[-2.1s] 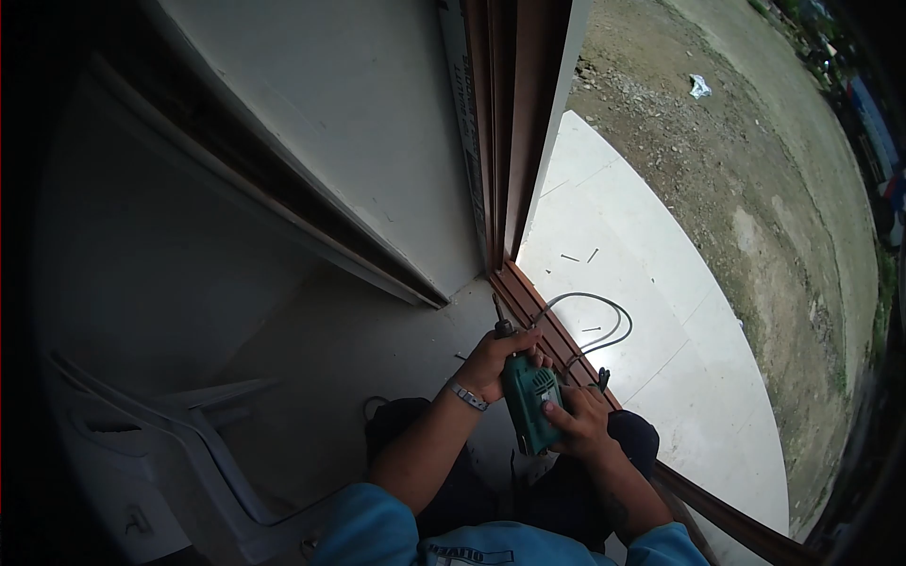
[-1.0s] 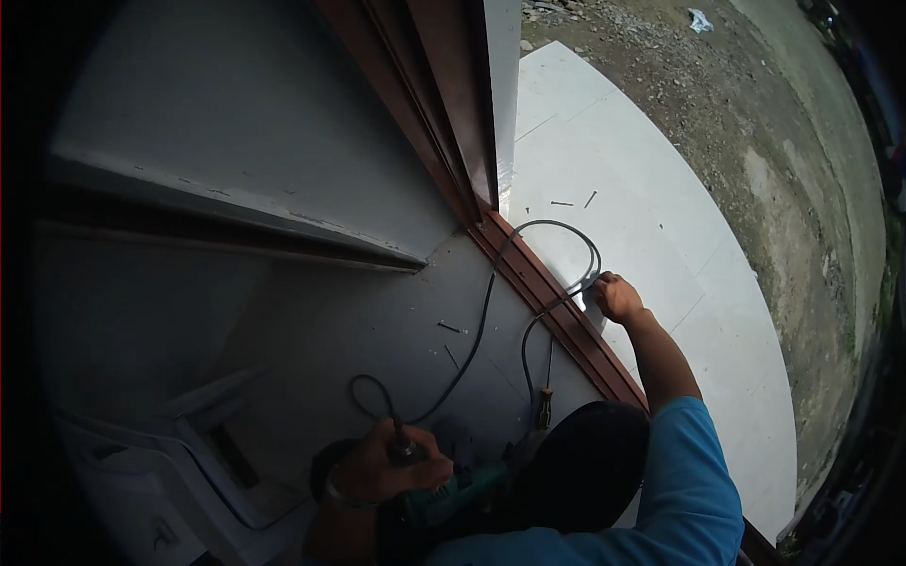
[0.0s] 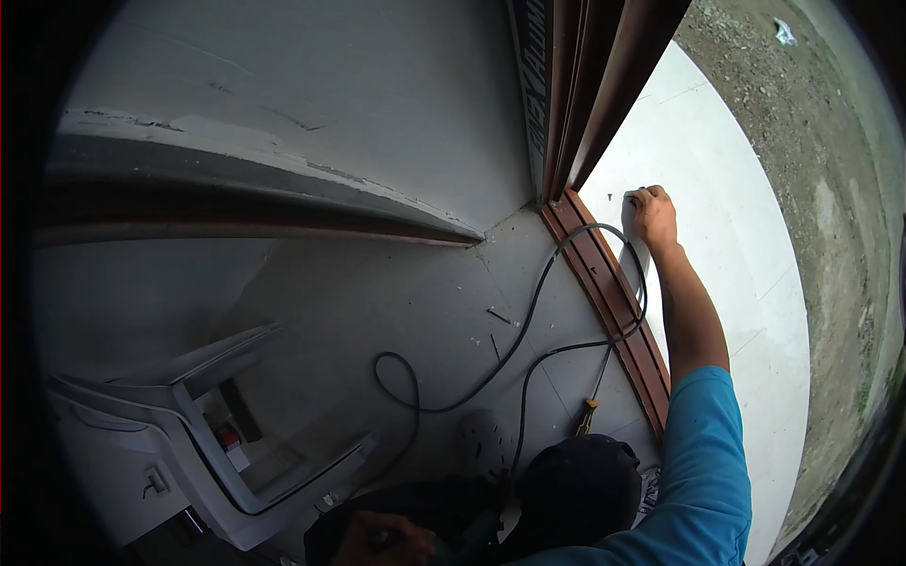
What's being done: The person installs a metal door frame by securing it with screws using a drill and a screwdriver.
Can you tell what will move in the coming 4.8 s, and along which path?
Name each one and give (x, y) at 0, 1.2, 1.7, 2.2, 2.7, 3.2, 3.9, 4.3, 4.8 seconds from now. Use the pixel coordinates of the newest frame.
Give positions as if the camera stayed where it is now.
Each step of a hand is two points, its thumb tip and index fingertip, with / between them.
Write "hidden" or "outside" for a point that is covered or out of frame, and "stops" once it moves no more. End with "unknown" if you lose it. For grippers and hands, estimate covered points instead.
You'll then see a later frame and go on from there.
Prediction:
green corded electric drill: (450, 545) (446, 565) (454, 562) (448, 555) (452, 550) (443, 548) outside outside (389, 563)
long dark screw: (636, 197) hidden (570, 299) stops
left hand: (416, 545)/(426, 529) (415, 565)/(423, 553) outside/(432, 561) outside/(430, 560) outside/(436, 560) outside/(432, 564) outside (354, 537)/(374, 553) (243, 477)/(286, 498)
right hand: (642, 196)/(638, 191) (609, 242)/(607, 218) (590, 228)/(589, 217) (602, 215)/(610, 207) (607, 208)/(606, 195) (581, 317)/(570, 313) (626, 223)/(630, 215) (539, 541)/(503, 467) outside/(409, 562)

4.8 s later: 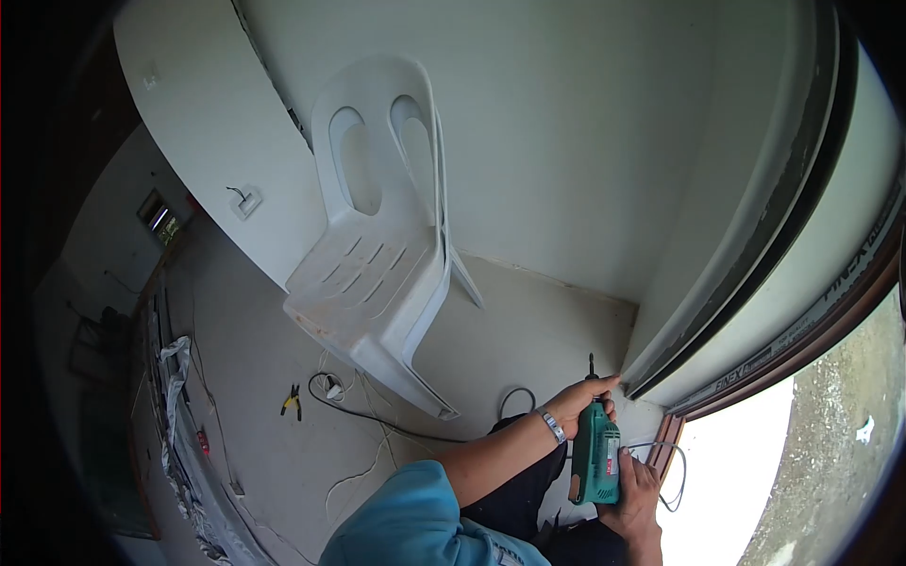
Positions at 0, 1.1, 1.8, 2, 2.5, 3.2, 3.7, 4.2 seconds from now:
green corded electric drill: (596, 453) (603, 437) (620, 432) (625, 435) (626, 438) (630, 457) (630, 440) (632, 431)
left hand: (619, 373)/(605, 394) (637, 383)/(626, 393) (643, 391)/(632, 400) (648, 397)/(638, 406) (646, 398)/(634, 408) (654, 404)/(642, 416) (649, 421)/(634, 430) (653, 437)/(632, 442)
right hand: (603, 498)/(625, 451) (588, 468)/(622, 435) (750, 538)/(748, 532) (742, 548)/(756, 535) outside/(782, 537) (665, 475)/(682, 458) (629, 469)/(636, 468) (624, 465)/(642, 453)

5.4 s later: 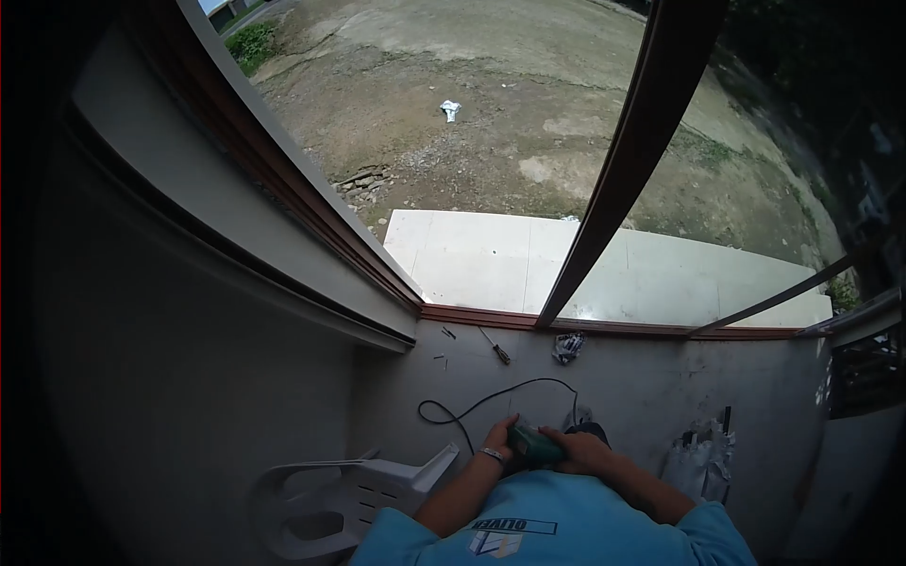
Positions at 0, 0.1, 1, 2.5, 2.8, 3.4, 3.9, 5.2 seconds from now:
green corded electric drill: (534, 446) (553, 447) hidden hidden hidden hidden hidden (493, 521)
left hand: (515, 411)/(527, 421) (540, 415)/(554, 427) unknown
right hand: (553, 471)/(542, 430) (571, 475)/(567, 434) (694, 490)/(696, 487) unknown

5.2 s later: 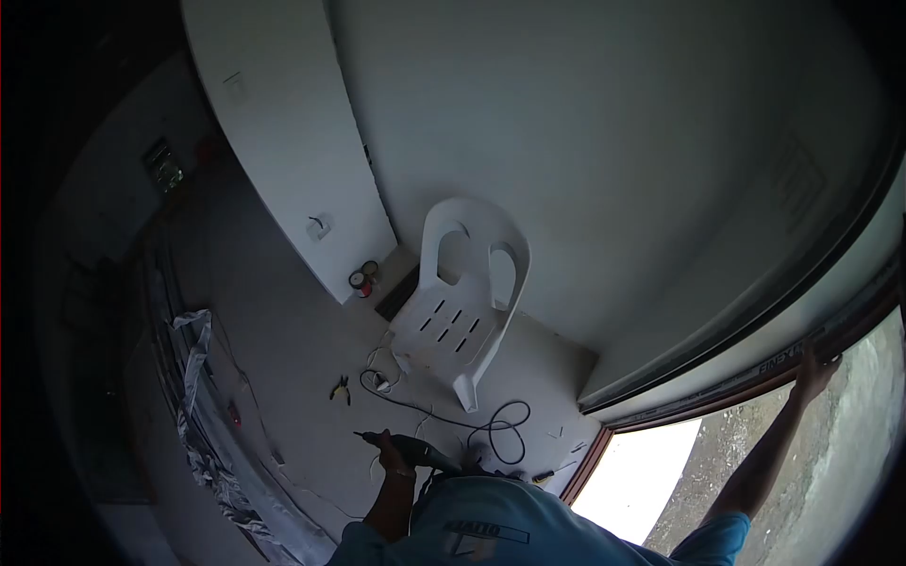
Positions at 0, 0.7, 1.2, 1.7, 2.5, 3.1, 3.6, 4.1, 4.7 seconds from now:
green corded electric drill: (412, 450) (494, 482) (375, 516) (267, 530) (250, 549) hidden hidden hidden hidden
left hand: (383, 430)/(395, 433) (469, 455)/(484, 462) (349, 502)/(364, 501) (247, 524)/(253, 524) (249, 563)/(249, 559) unknown
right hand: (811, 338)/(837, 348) (506, 517)/(490, 467) (399, 534)/(367, 500) (280, 534)/(255, 517) (249, 533)/(233, 545) unknown

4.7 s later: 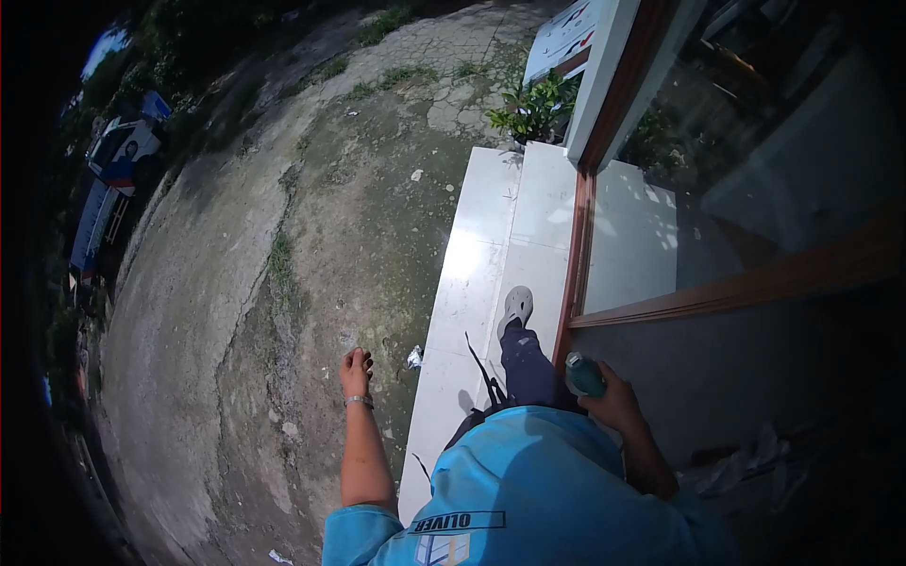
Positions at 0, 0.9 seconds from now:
green corded electric drill: (585, 376) (543, 213)
left hand: (360, 351)/(363, 353) (421, 135)/(419, 142)
right hand: (582, 400)/(597, 361) (534, 217)/(552, 212)

